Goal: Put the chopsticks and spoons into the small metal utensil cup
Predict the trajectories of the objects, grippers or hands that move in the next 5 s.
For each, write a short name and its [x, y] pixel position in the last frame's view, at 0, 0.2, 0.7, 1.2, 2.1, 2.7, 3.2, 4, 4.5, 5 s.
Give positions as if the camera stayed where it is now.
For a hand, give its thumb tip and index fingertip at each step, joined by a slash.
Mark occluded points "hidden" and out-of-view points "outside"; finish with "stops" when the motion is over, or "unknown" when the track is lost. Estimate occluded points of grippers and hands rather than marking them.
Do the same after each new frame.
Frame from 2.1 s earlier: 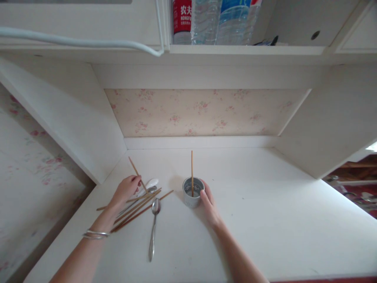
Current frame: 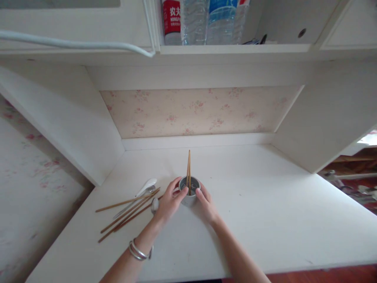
light wooden chopstick: [121, 204] [121, 204] [121, 204] [121, 204] [121, 204] [111, 199] [177, 155] [193, 174] [192, 176] hidden
left hand: [186, 187]/[182, 177] [190, 194]/[183, 178] [189, 184]/[190, 174] [186, 186]/[185, 174] unknown
right hand: [197, 189]/[191, 180] [197, 189]/[191, 181] [195, 188]/[189, 179] [194, 189]/[188, 180] [126, 207]/[129, 203] [118, 205]/[117, 199] [174, 156]/[189, 144] [192, 175]/[191, 178] [191, 176]/[190, 179] [189, 197]/[191, 183]

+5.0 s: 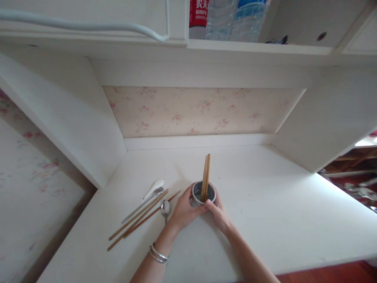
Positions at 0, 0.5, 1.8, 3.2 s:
light wooden chopstick: [138, 214] [138, 214] [174, 165] [201, 176]
left hand: [211, 206]/[205, 185] [172, 200]/[174, 199] [177, 173]/[175, 170] [201, 179]/[201, 181]

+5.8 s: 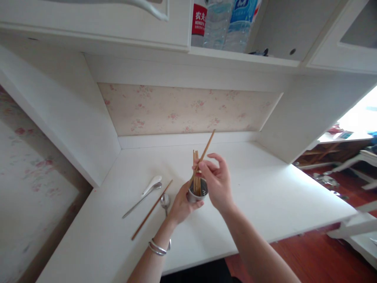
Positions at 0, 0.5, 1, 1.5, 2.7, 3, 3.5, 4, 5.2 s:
brown wooden chopstick: [201, 160] [207, 163] [201, 169] [203, 170] [206, 171] [206, 171] [206, 171] [206, 171] hidden
reddish-brown wooden chopstick: [153, 209] [153, 209] [153, 209] [153, 209] [152, 199] [168, 170] [194, 164] [197, 172] hidden
left hand: [204, 202]/[197, 181] [204, 202]/[196, 182] [204, 202]/[196, 181] [206, 201]/[201, 181] [155, 196]/[155, 200] [174, 171]/[170, 172] [197, 170]/[197, 170] [196, 180]/[195, 175] unknown
right hand: [201, 164]/[205, 156] [207, 162]/[204, 162] [202, 168]/[198, 170] [203, 188]/[206, 169] [200, 203]/[202, 180] [200, 202]/[202, 180] [200, 202]/[204, 179] [200, 203]/[204, 180] [183, 213]/[176, 210]

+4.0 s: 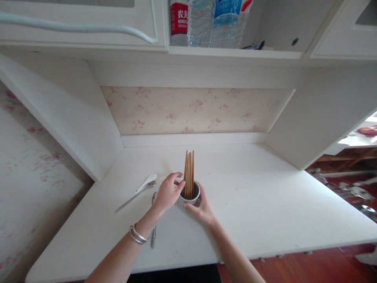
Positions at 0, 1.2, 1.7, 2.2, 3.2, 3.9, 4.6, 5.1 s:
large metal spoon: [154, 220] [154, 220] [150, 221] [175, 171] [196, 185] stops
slender long-handled metal spoon: [136, 196] [136, 196] [136, 196] [136, 196] [136, 196] [136, 196] [153, 182] [184, 179]
right hand: [185, 205]/[193, 182] [162, 214]/[156, 210] [143, 204]/[149, 189] [171, 169]/[172, 171] [185, 208]/[192, 184] [186, 205]/[191, 187] stops

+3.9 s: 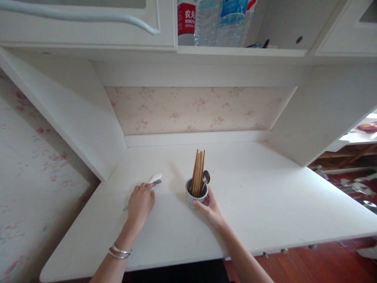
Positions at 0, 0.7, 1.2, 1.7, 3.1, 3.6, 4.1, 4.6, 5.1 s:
small metal utensil cup: [197, 193] [197, 191] [199, 192] [200, 193] [188, 191] stops
slender long-handled metal spoon: [143, 194] [161, 180] [191, 176] [191, 179] [186, 176] stops
white ceramic soup spoon: [154, 178] [154, 178] [154, 178] [154, 178] [154, 178] [148, 175] [180, 175] [191, 183] [192, 187]
left hand: [152, 191]/[154, 186] [164, 175]/[164, 176] [191, 169]/[189, 169] [191, 176]/[188, 175] [198, 201]/[193, 180] [199, 202]/[193, 180] unknown
right hand: [194, 202]/[198, 184] [195, 202]/[199, 184] [195, 201]/[199, 183] [195, 202]/[199, 183] [143, 180]/[146, 180] [147, 185]/[145, 182] [178, 175]/[174, 178] [195, 185]/[194, 188] [196, 194]/[207, 179]

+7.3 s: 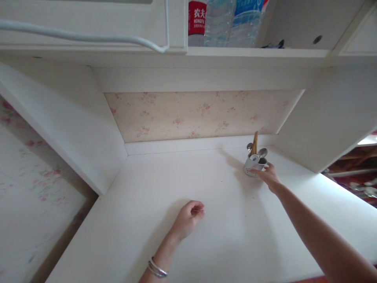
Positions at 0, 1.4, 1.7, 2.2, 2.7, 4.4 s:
left hand: [205, 211]/[204, 207] [198, 203]/[198, 205] stops
right hand: [250, 169]/[265, 162] [189, 192]/[194, 203] [189, 193]/[194, 203] [189, 192]/[194, 203] [189, 192]/[194, 203] [246, 164]/[262, 160]

